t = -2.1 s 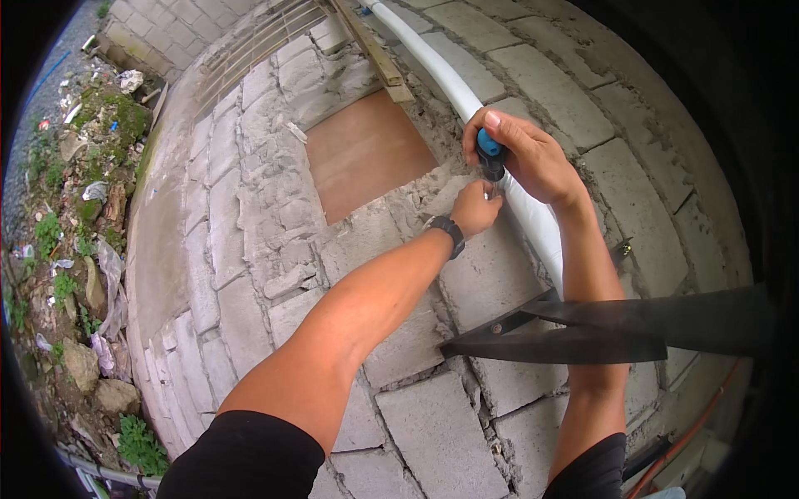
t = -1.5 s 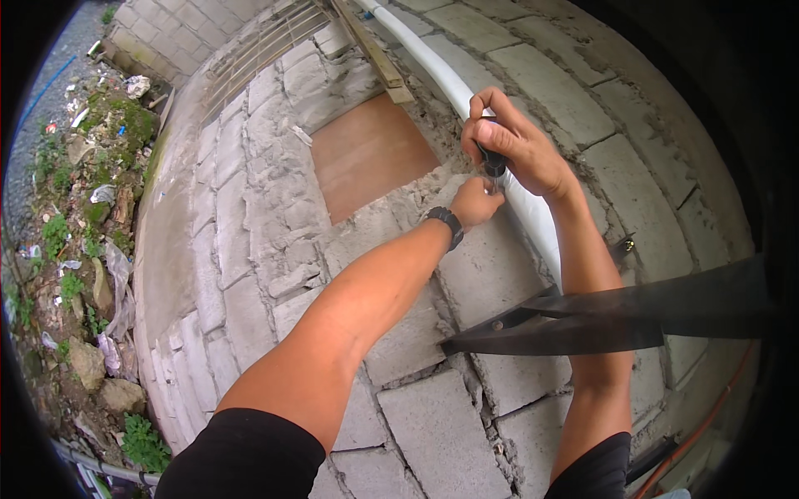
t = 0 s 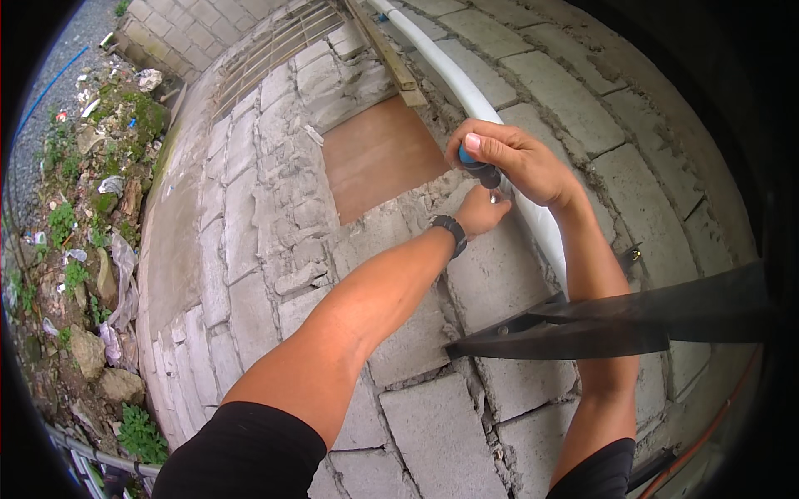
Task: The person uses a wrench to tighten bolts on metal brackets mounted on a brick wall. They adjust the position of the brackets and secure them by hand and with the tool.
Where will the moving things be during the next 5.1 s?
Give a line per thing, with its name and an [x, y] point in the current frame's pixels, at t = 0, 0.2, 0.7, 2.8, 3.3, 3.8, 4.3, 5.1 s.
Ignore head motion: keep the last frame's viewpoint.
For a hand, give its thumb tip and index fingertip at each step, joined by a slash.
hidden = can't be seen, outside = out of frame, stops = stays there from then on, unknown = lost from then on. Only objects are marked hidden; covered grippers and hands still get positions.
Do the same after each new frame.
blue and black screwdriver: [479, 165] [495, 156] [491, 156] hidden [638, 215] [599, 166] [569, 161] outside
silver adjustable wrench: hidden hidden hidden hidden hidden [135, 427] [440, 390] [482, 415]
right hand: [461, 146]/[466, 149] [474, 129]/[465, 146] [479, 125]/[470, 145] unknown

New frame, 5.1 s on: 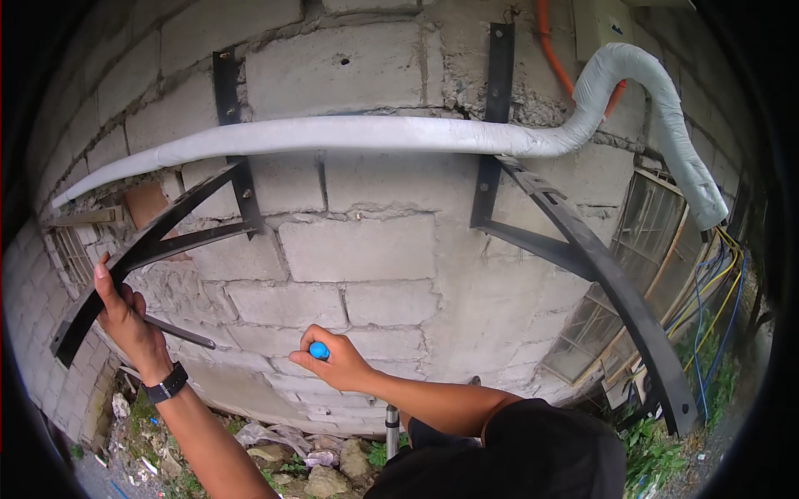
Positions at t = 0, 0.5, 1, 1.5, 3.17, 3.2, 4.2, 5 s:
blue and black screwdriver: [320, 352] [369, 383] [336, 383] [286, 394] hidden hidden hidden hidden
silver adjustable wrench: [165, 327] [182, 339] [308, 412] [334, 426] [274, 205] [273, 205] [278, 206] [273, 210]
left hand: [98, 265]/[109, 250] [103, 260]/[118, 257] [321, 393]/[303, 377] [306, 400]/[308, 393] outside outside outside outside
right hand: [293, 356]/[306, 350] [347, 389]/[351, 382] [325, 381]/[321, 370] [319, 390]/[309, 377] [270, 206]/[276, 205] [268, 205]/[274, 203] [269, 203]/[275, 213] [276, 219]/[278, 230]

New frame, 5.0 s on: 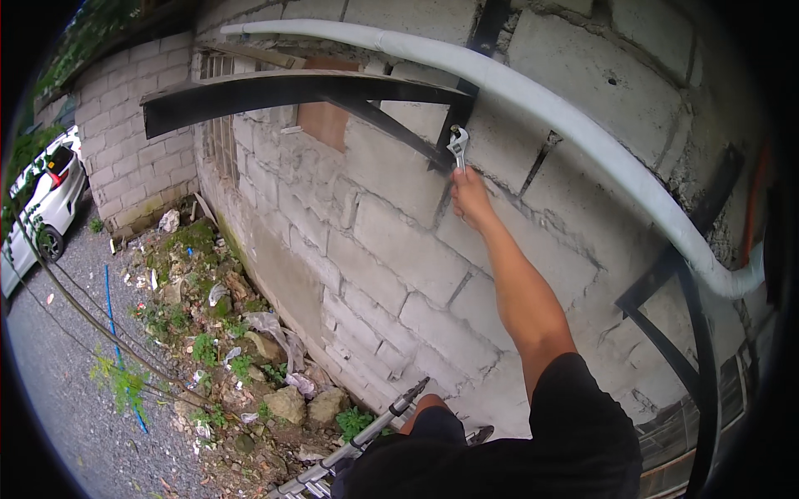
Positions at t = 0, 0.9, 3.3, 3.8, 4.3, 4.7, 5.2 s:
silver adjustable wrench: [459, 160] [463, 156] [459, 156] [477, 140] [448, 161] [437, 160] [451, 161]
left hand: [240, 486]/[239, 487] [176, 403]/[166, 389] unknown
right hand: [457, 170]/[452, 180] [455, 161]/[451, 177] [460, 164]/[462, 177] [485, 146]/[494, 157] [447, 169]/[447, 179] [434, 165]/[433, 173] [448, 171]/[442, 181]

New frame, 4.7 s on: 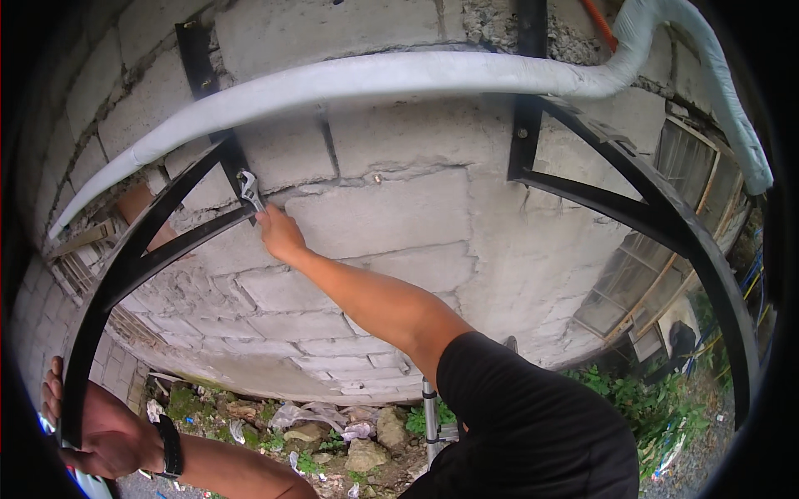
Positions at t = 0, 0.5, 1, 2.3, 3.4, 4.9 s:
silver adjustable wrench: [258, 205] [270, 194] [275, 179] [273, 158] [279, 151] [280, 183]
right hand: [259, 212]/[266, 216] [274, 205]/[279, 216] [281, 182]/[294, 187] [276, 156]/[289, 149] [285, 152]/[295, 142] [285, 190]/[297, 189]

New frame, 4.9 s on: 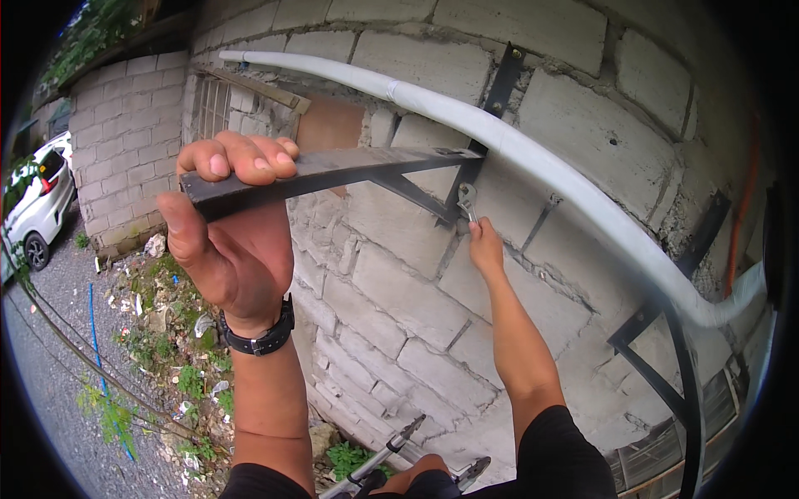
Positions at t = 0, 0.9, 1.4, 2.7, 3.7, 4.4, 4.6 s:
silver adjustable wrench: [472, 215] [465, 218] [500, 195] [491, 213] [520, 126] [516, 126] [520, 119]
right hand: [472, 222]/[477, 229] [463, 229]/[464, 233] [505, 201]/[512, 203] [502, 224]/[507, 222] [525, 131]/[530, 136] [518, 131]/[525, 137] [524, 118]/[531, 123]

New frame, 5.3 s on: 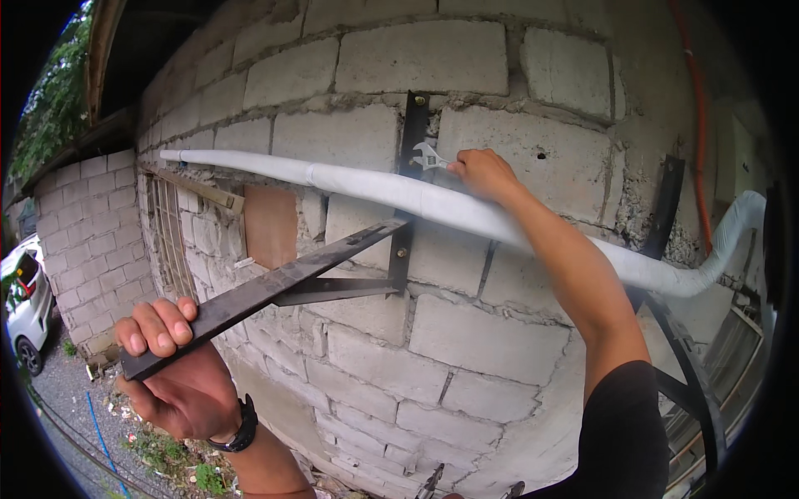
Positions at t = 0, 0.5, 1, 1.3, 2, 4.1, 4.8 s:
silver adjustable wrench: [444, 163] [445, 178] [445, 172] [447, 154] [435, 175] [451, 108] [441, 122]
right hand: [449, 167]/[462, 171] [451, 187]/[458, 188] [445, 176]/[454, 169] [460, 156]/[467, 154] [436, 192]/[442, 196] [459, 114]/[468, 118] [433, 121]/[438, 126]

